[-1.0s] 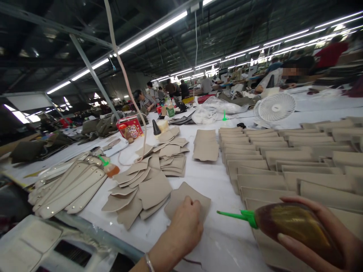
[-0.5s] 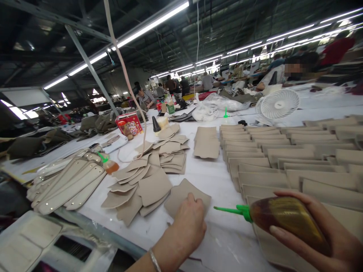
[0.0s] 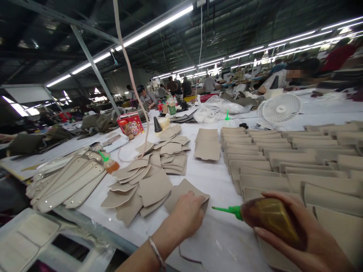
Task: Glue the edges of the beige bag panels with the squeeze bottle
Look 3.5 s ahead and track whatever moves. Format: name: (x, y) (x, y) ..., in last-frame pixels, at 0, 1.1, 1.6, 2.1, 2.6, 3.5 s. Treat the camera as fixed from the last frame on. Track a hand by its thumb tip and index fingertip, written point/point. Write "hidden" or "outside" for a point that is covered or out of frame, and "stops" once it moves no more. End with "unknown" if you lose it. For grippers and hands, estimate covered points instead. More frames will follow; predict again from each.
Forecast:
amber squeeze glue bottle with green nozzle: (269, 218) (248, 207) (244, 221) (242, 228) (242, 223) (240, 230)
left hand: (197, 210)/(205, 208) (198, 207)/(206, 210) (199, 204)/(210, 202) (200, 203)/(209, 198) (199, 204)/(207, 197) (199, 203)/(206, 196)
right hand: (258, 224)/(264, 197) (241, 214)/(244, 193) (236, 221)/(239, 198) (234, 232)/(237, 207) (234, 230)/(237, 204) (234, 232)/(235, 206)

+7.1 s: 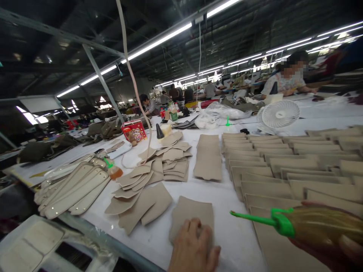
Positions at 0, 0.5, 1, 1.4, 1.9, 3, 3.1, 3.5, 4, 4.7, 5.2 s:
amber squeeze glue bottle with green nozzle: hidden hidden hidden (248, 217) (250, 215) (251, 223) (249, 234) (251, 240) (253, 239) (254, 230) (250, 219)
beige bag panel: (192, 221) (193, 221) (189, 218) (187, 214) stops
left hand: (214, 253)/(211, 232) (209, 236)/(204, 223) (204, 228)/(206, 219) (200, 226)/(211, 213) (202, 221)/(211, 214) (201, 219)/(210, 216) (201, 219)/(210, 216) (201, 218)/(210, 210) stops

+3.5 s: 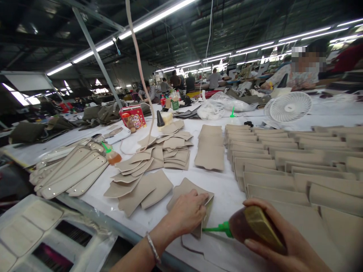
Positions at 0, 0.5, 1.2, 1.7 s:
amber squeeze glue bottle with green nozzle: (255, 227) (257, 226) (258, 219) (256, 209)
right hand: (247, 232)/(248, 204) (248, 234)/(249, 206) (251, 223)/(253, 198) (248, 215)/(251, 193)

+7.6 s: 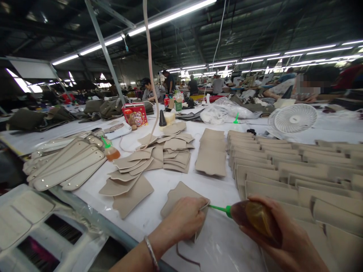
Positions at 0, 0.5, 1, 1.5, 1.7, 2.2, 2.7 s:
amber squeeze glue bottle with green nozzle: (254, 219) (254, 218) (252, 215) (251, 238) (252, 236) stops
right hand: (245, 220)/(249, 201) (245, 220)/(250, 200) (245, 220)/(250, 200) (244, 239)/(243, 212) (243, 241)/(245, 213) stops

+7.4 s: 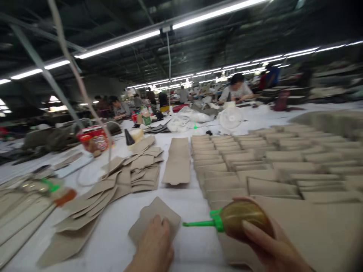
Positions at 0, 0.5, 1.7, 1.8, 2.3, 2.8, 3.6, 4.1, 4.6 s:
amber squeeze glue bottle with green nozzle: (243, 220) (243, 220) (207, 215) (208, 215) (210, 210) (208, 231) (210, 239) (210, 240) (209, 223)
left hand: (164, 246)/(169, 231) (162, 220)/(172, 215) (168, 223)/(177, 219) (169, 222)/(177, 220) (170, 223)/(178, 222) (169, 222)/(179, 211) (169, 224)/(176, 213) stops
right hand: (246, 219)/(242, 202) (245, 224)/(242, 199) (200, 220)/(202, 200) (200, 222)/(203, 200) (204, 217)/(208, 197) (203, 234)/(203, 208) (204, 246)/(205, 216) (203, 248)/(203, 216) (203, 233)/(206, 206)

